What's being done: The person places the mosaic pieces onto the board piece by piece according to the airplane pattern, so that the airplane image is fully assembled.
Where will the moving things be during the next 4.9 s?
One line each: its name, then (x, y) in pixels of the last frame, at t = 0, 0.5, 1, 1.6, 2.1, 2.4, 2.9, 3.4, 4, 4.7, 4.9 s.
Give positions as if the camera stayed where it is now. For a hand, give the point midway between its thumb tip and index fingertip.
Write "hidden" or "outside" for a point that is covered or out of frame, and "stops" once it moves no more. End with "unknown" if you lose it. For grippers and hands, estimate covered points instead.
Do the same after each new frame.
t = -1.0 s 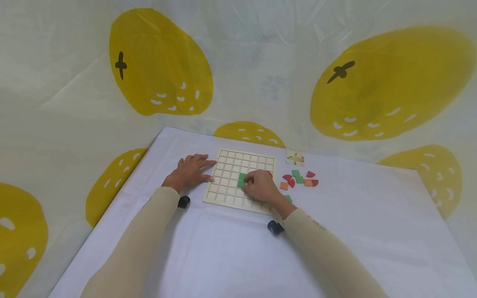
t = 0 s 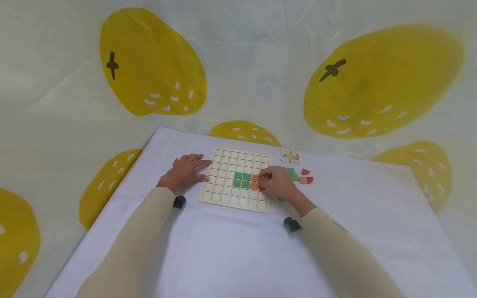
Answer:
green square tile: (294, 178) (294, 178) (294, 178) (294, 178) (292, 178) (288, 177) (280, 177) (274, 178) (266, 179) (259, 179) (257, 178)
right hand: (262, 181) (285, 180) (302, 179) (303, 181) (300, 180) (296, 180) (287, 180) (279, 182) (273, 182) (266, 182) (263, 181)

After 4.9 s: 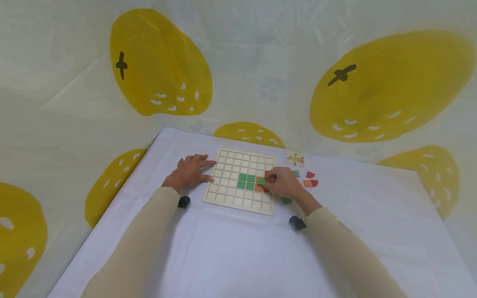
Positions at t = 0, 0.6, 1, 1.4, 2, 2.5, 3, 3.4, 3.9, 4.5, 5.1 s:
green square tile: (262, 180) (254, 181) (251, 181) (248, 181) (244, 179) (241, 179) (239, 179) (237, 178) stops
right hand: (267, 183) (260, 183) (257, 183) (254, 183) (248, 182) (246, 181) (244, 181) (243, 180) (241, 178) stops

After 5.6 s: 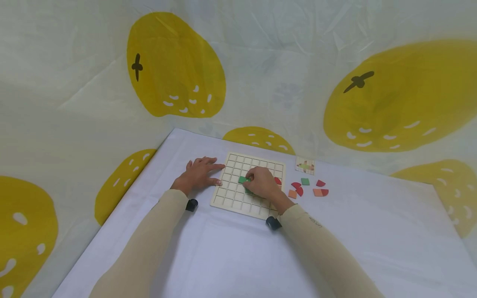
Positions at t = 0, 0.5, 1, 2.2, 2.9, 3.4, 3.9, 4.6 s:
green square tile: (305, 181) (305, 181) (305, 181) (306, 180) (305, 182) (300, 181) (295, 182) (287, 183)
right hand: (248, 182) (250, 181) (273, 177) (314, 183) (312, 185) (306, 184) (301, 185) (290, 186)

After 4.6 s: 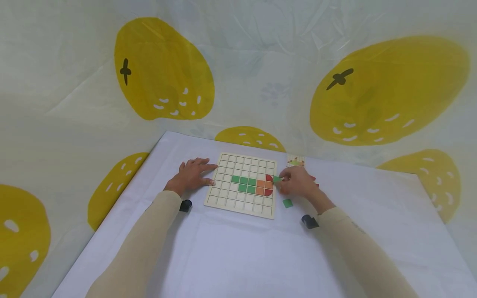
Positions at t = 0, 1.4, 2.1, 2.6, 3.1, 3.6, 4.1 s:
green square tile: (277, 180) (255, 184) (246, 184) (239, 186) (235, 186) stops
right hand: (281, 183) (262, 187) (251, 188) (244, 189) (240, 188) stops

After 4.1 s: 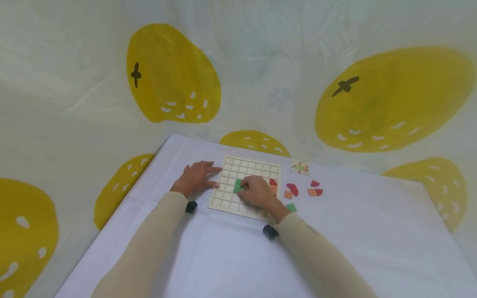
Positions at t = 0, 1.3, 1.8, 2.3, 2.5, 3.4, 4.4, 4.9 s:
green square tile: (291, 207) (292, 207) (292, 208) (290, 209) (290, 210) (287, 209) (274, 205) (258, 200)
right hand: (243, 191) (296, 206) (299, 211) (296, 212) (296, 213) (292, 212) (281, 207) (263, 204)

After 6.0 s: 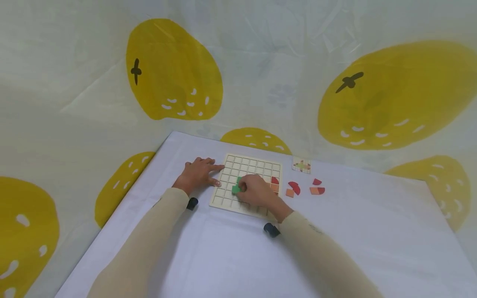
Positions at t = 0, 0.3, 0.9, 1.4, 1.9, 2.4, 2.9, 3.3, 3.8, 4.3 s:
right hand: (242, 194) (239, 191) (237, 189) (236, 187) (263, 181) (315, 181) (327, 189) (326, 192) stops

